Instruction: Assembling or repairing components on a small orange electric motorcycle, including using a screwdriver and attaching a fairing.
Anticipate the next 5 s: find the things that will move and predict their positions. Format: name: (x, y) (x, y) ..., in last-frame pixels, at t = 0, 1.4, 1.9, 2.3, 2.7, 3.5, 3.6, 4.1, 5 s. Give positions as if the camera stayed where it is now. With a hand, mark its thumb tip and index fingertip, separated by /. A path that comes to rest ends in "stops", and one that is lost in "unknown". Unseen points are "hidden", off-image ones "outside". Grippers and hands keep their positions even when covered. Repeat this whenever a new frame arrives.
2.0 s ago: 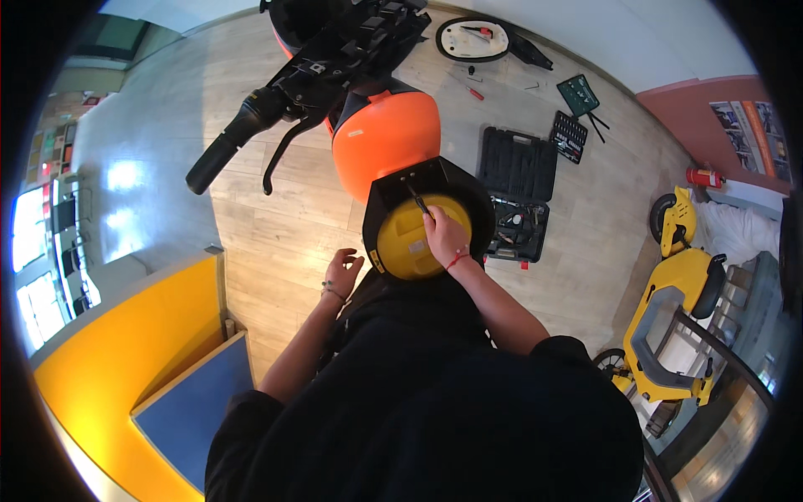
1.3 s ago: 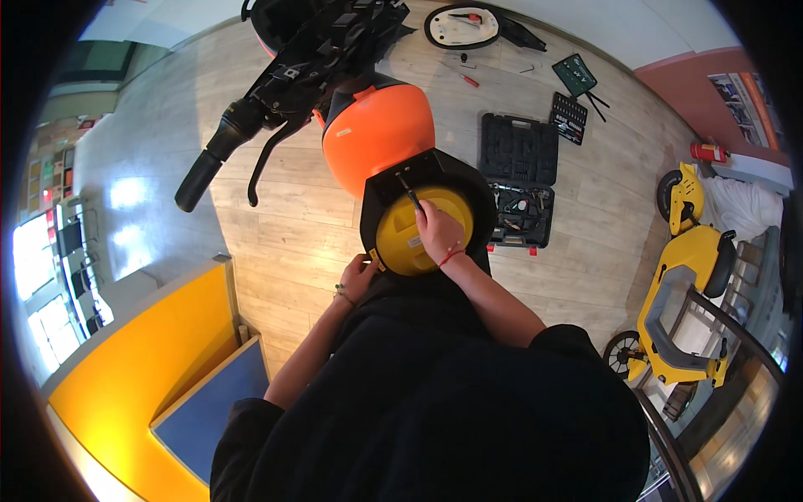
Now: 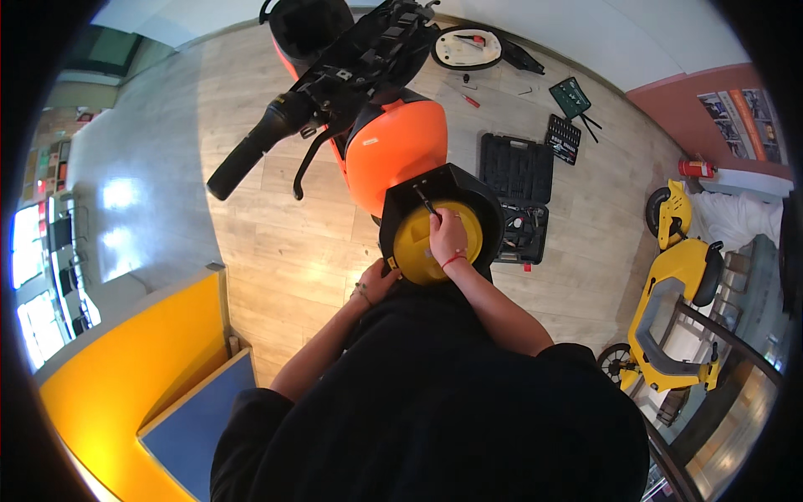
black-handled screwdriver: (429, 206) (439, 200) (443, 200) (516, 236) (553, 342) (578, 292) (570, 306) (614, 268) (600, 242)
left hand: (398, 270)/(389, 269) (418, 267)/(409, 269) (421, 266)/(415, 264) (411, 270)/(410, 265) (395, 267)/(389, 267) (449, 290)/(452, 288) (459, 287)/(462, 284) (486, 263)/(491, 257) unknown
right hand: (433, 217)/(438, 212) (445, 203)/(442, 212) (452, 201)/(447, 209) (521, 242)/(514, 247) (551, 339)/(551, 345) (574, 293)/(576, 300) (573, 303)/(574, 309) (609, 273)/(609, 279) (598, 249)/(598, 253)

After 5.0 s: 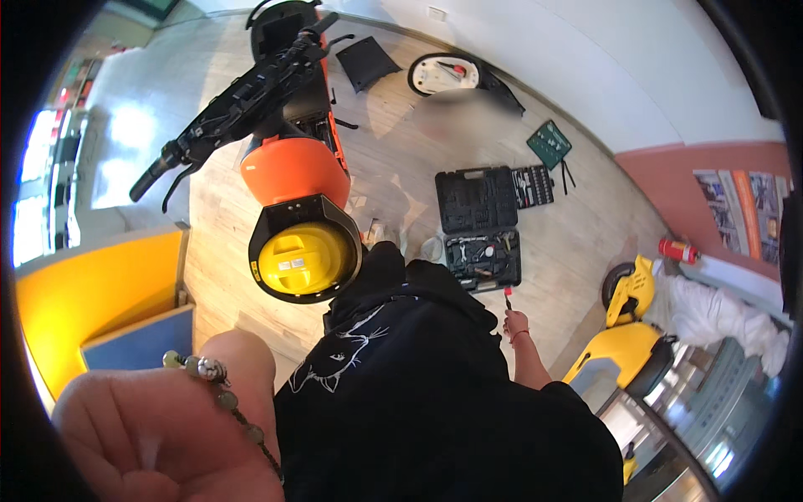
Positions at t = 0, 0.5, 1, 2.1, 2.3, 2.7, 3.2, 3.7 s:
black-handled screwdriver: (508, 304) (528, 235) (474, 129) (309, 51) (316, 56) (324, 58) (356, 60) hidden
orange scooter's black handlebar: (245, 103) (245, 103) (245, 103) (270, 119) (275, 138) (289, 157) (300, 156) (259, 105)
left hand: outside (279, 195)/(287, 197) (283, 136)/(284, 140) (311, 159)/(319, 152) (350, 135)/(355, 131) (393, 96)/(389, 94) (428, 71)/(422, 74) (484, 133)/(474, 135)
right hand: (504, 310)/(503, 315) (529, 243)/(528, 249) (473, 119)/(466, 121) (318, 45)/(329, 49) (324, 48)/(338, 47) (332, 49)/(345, 46) (365, 51)/(375, 50) (361, 46)/(375, 51)

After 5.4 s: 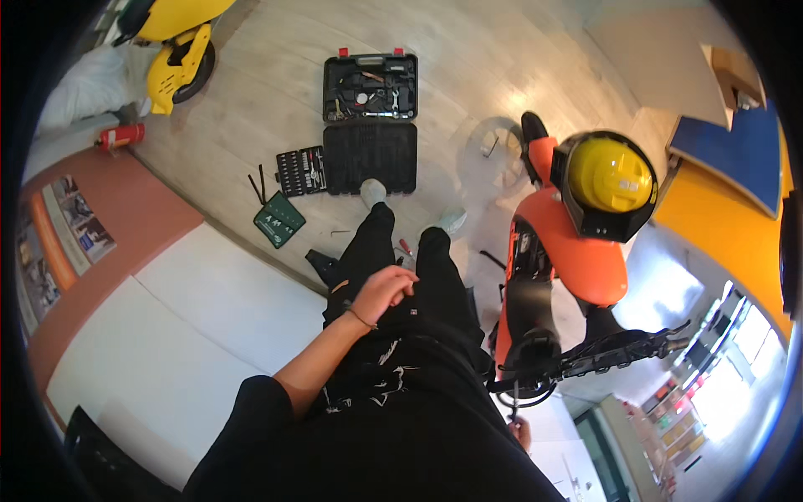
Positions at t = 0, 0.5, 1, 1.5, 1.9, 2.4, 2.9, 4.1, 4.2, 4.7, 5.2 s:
black-handled screwdriver: (514, 409) (406, 210) (451, 147) (494, 170) (499, 168) (490, 154) (470, 140) (368, 157) (366, 158) (341, 168) hidden
large open black tool case: (370, 122) (370, 122) (370, 122) (370, 122) (371, 128) (377, 120) (375, 73) stops
black plastic handlebar fairing: (322, 265) (322, 265) (322, 265) (322, 265) (322, 265) (322, 265) (322, 265) (322, 265) (335, 280) (301, 253) (305, 259)
left hand: (403, 280)/(413, 279) (386, 179)/(412, 195) (338, 173)/(345, 184) (374, 128)/(381, 132) (381, 179)/(383, 185) (395, 183)/(388, 186) (381, 176)/(383, 175) (352, 265)/(345, 273) (350, 267)/(345, 271) (324, 243)/(324, 245) (320, 295)/(325, 296)
right hand: (497, 424)/(499, 417) (416, 225)/(400, 241) (455, 150)/(450, 164) (491, 175)/(494, 179) (499, 176)/(502, 180) (489, 161)/(497, 164) (470, 150)/(475, 142) (380, 163)/(380, 164) (377, 164)/(378, 166) (353, 173)/(356, 175) (311, 214)/(314, 216)

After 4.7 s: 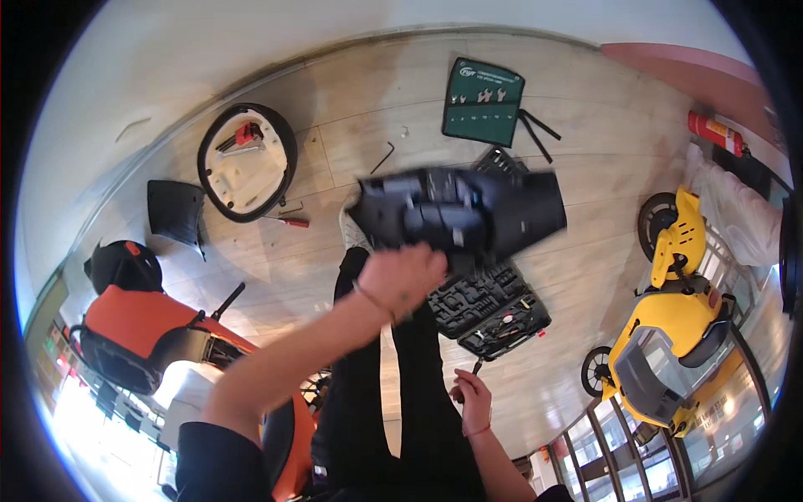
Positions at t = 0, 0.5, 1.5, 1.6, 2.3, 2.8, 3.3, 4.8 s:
black-handled screwdriver: (476, 370) hidden hidden hidden outside outside stops
black plastic handlebar fairing: (454, 213) (484, 484) outside outside outside outside outside (214, 493)
left hand: (429, 278)/(424, 267) outside outside outside outside outside outside outside
right hand: (462, 383)/(456, 375) (495, 420)/(486, 385) outside outside outside outside outside/(187, 494) outside

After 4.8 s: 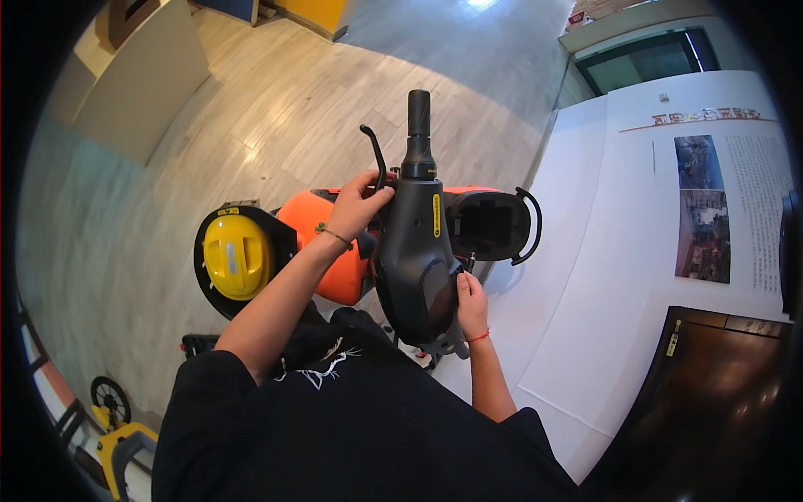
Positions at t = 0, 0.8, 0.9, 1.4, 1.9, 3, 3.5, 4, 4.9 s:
black-handled screwdriver: (470, 264) (472, 191) (470, 185) (480, 182) (460, 213) (426, 196) (436, 203) (430, 199) (425, 196)
left hand: (391, 189)/(394, 178) (393, 192)/(394, 184) (394, 193)/(391, 186) (382, 191)/(375, 189) (385, 196)/(382, 189) (361, 173)/(394, 190) (376, 183)/(399, 189) stops
right hand: (461, 276)/(460, 271) (413, 229)/(460, 199) (413, 224)/(457, 196) (435, 211)/(465, 186) (468, 219)/(465, 195) (427, 199)/(424, 190) (438, 207)/(435, 198) (433, 204)/(430, 194) (429, 201)/(427, 193)

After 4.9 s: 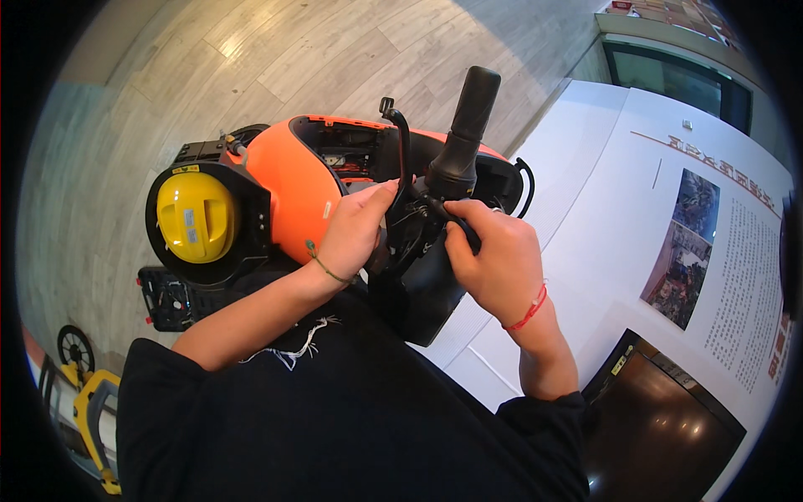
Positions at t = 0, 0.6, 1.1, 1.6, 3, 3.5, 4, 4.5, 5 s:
black-handled screwdriver: (453, 218) (457, 232) (393, 268) (397, 278) (415, 277) (417, 289) (462, 276) (468, 238) (470, 240)
small metal screw: hidden hidden hidden hidden hidden (388, 226) (427, 214) (426, 197) (425, 197)
left hand: (390, 183)/(414, 182) (351, 183)/(369, 172) (353, 208)/(361, 190) (378, 226)/(393, 200) (405, 210)/(416, 263) (409, 242)/(400, 273) (391, 235)/(386, 255) (421, 224)/(408, 175) unknown
right hand: (458, 228)/(456, 213) (471, 257)/(461, 235) (410, 299)/(409, 270) (411, 304)/(413, 275) (424, 302)/(414, 276) (419, 314)/(426, 291) (465, 297)/(470, 264) (481, 258)/(476, 230) (485, 259)/(475, 232)

